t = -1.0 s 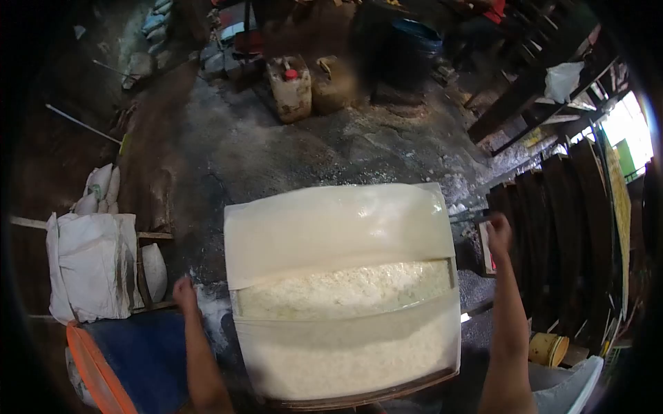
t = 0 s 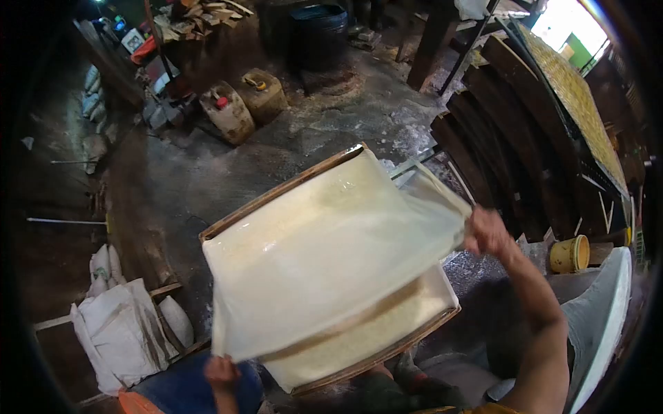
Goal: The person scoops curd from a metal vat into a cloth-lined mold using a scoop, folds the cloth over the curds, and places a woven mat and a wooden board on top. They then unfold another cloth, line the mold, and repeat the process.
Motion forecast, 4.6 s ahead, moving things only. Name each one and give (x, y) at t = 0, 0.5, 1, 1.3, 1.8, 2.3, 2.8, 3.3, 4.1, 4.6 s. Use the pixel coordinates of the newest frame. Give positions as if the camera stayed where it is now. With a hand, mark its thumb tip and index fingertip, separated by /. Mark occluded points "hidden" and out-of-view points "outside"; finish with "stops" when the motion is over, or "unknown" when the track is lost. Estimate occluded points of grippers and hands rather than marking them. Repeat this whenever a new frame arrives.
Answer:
white cheesecloth: (331, 264) (342, 293) (384, 334) (384, 334) (384, 334) (384, 334) (384, 334) (384, 334) (492, 203) (525, 176)
yellow woven mat: (575, 103) (575, 103) (575, 103) (581, 112) (564, 202) (493, 214) (357, 259) (356, 257) (345, 256) (345, 256)
left hand: (233, 360)/(228, 359) (271, 394)/(267, 388) (286, 385)/(278, 377) (331, 388)/(326, 384) (564, 276)/(551, 260) (450, 323)/(439, 303) (316, 337)/(296, 331) (315, 343)/(294, 335) (423, 167)/(411, 158) (427, 141)/(426, 136)
right hand: (463, 238)/(466, 225) (471, 296)/(472, 296) (548, 275)/(558, 264) (608, 179)/(611, 168) (605, 341)/(613, 314) (591, 238)/(589, 239) (454, 239)/(456, 235) (461, 249)/(463, 241) (482, 219)/(470, 219) (499, 249)/(496, 242)

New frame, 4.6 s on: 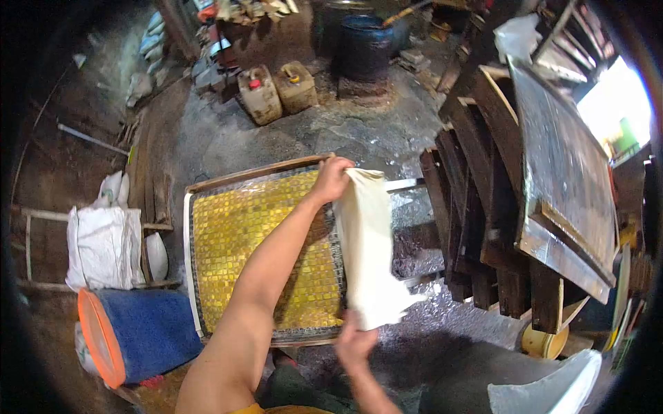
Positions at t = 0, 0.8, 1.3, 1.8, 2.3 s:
white cheesecloth: (368, 248) (159, 272) (144, 282) (211, 275) (331, 357)
wooden board with battens: (565, 181) (565, 181) (565, 181) (565, 181) (574, 194)
left hand: (346, 175)/(348, 171) (184, 301)/(194, 299) (169, 297)/(172, 293) (255, 335)/(247, 316) (555, 189)/(537, 195)
right hand: (350, 313)/(353, 304) (182, 252)/(176, 241) (185, 238)/(186, 234) (363, 276)/(364, 268) (448, 379)/(449, 375)

